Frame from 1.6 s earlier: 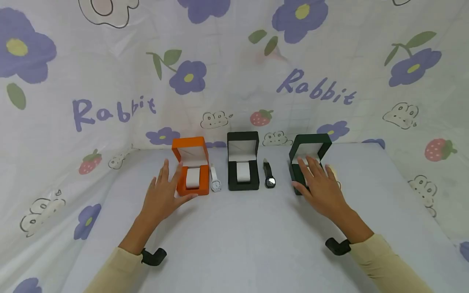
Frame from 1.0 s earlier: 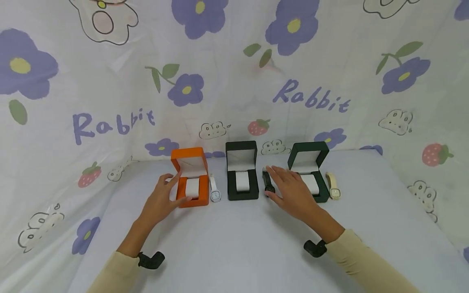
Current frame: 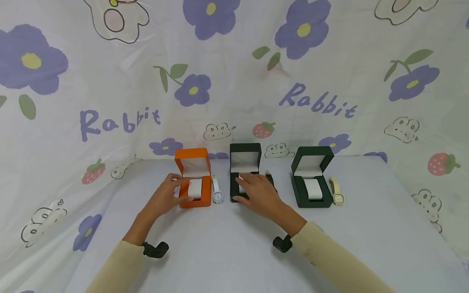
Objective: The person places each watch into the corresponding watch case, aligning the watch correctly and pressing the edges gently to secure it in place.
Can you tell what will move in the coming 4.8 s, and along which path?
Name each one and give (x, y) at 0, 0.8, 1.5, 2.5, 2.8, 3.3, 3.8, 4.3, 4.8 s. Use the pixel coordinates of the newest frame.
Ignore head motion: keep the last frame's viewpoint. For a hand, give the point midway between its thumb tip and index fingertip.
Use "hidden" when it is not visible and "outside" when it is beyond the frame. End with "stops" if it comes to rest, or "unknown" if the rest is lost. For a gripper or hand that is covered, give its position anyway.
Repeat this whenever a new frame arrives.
white wristwatch: (218, 196) (218, 196) (218, 196) (217, 192) (218, 191) (224, 190) (233, 190) (245, 187) (251, 182)
white watch cushion: (195, 188) (195, 188) (195, 188) (195, 187) (195, 186) (194, 186) (195, 186) (197, 185) (217, 189)
left hand: (199, 185) (199, 183) (200, 185) (200, 184) (200, 184) (200, 183) (201, 183) (204, 182) (221, 185)
right hand: (239, 185) (225, 190) (224, 193) (224, 190) (223, 187) (227, 187) (237, 186) (246, 184) (251, 179)

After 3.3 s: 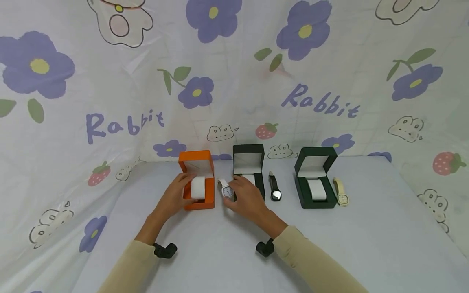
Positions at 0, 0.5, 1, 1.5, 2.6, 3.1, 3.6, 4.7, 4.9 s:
white wristwatch: (227, 191) (236, 190) (248, 188) (254, 183) (248, 189) (247, 190) (249, 190) (249, 185) (248, 185)
white watch cushion: (198, 187) (198, 187) (201, 186) (221, 190) (237, 189) (236, 189) (238, 189) stops
left hand: (204, 184) (204, 184) (207, 183) (224, 186) (241, 184) stops
right hand: (231, 188) (240, 187) (249, 184) (254, 179) (249, 185) (252, 186) (254, 194) stops

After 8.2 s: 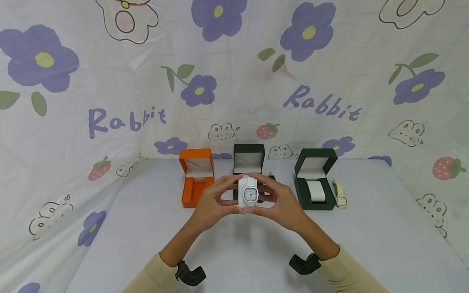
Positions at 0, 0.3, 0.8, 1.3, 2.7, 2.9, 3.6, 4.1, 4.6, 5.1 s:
white wristwatch: (251, 195) (250, 194) (251, 193) (251, 193) (246, 193) (244, 192) (241, 194) (233, 193) (225, 191) (217, 190)
white watch cushion: (246, 193) (246, 193) (246, 193) (246, 194) (243, 193) (241, 193) (238, 195) (230, 194) (222, 193) (214, 191)
left hand: (247, 188) (247, 188) (248, 188) (248, 189) (244, 188) (241, 187) (239, 189) (232, 188) (223, 187) (216, 187)
right hand: (250, 188) (250, 188) (250, 188) (250, 189) (247, 189) (247, 189) (244, 191) (238, 191) (230, 189) (223, 187)

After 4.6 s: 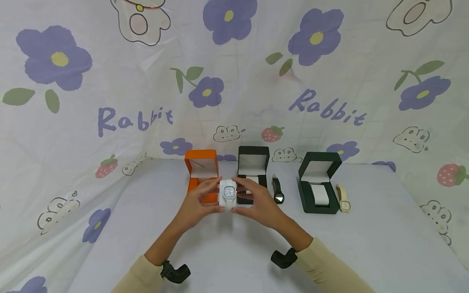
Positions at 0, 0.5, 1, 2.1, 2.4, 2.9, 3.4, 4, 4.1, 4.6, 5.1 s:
white wristwatch: (229, 192) (221, 191) (217, 188) (207, 183) (206, 182) (203, 183) (201, 182) (203, 182) (203, 182) (203, 187) (203, 186)
white watch cushion: (227, 194) (219, 191) (216, 190) (205, 186) (204, 185) (202, 186) (200, 185) (201, 186) (201, 186) (202, 189) (202, 190)
left hand: (228, 188) (220, 187) (217, 186) (209, 180) (207, 179) (205, 180) (204, 180) (204, 180) (205, 181) (206, 183) (202, 183)
right hand: (235, 190) (228, 188) (225, 186) (216, 181) (215, 181) (212, 181) (210, 181) (211, 181) (211, 182) (211, 183) (220, 166)

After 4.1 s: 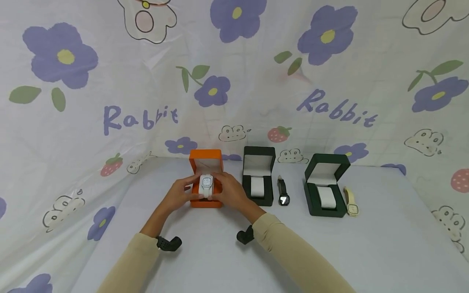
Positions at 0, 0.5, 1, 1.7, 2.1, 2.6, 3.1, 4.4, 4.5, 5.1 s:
orange watch box: (207, 177) (207, 177) (207, 177) (206, 179) (206, 183) (206, 186) stops
right hand: (215, 182) (216, 183) (225, 166) (222, 155) (220, 160) (219, 167) (219, 175) (220, 185) stops

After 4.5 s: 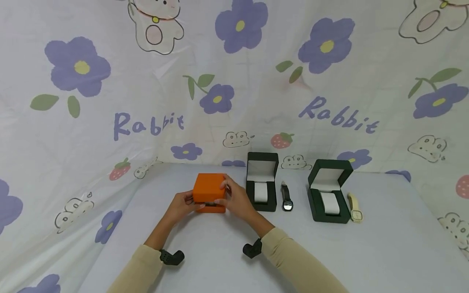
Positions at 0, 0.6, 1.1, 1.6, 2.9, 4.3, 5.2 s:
left hand: (210, 194) (210, 193) (209, 193) (209, 194) (208, 182) (241, 188) (254, 187)
right hand: (224, 191) (224, 192) (224, 193) (224, 193) (245, 186) (283, 183) (287, 188)

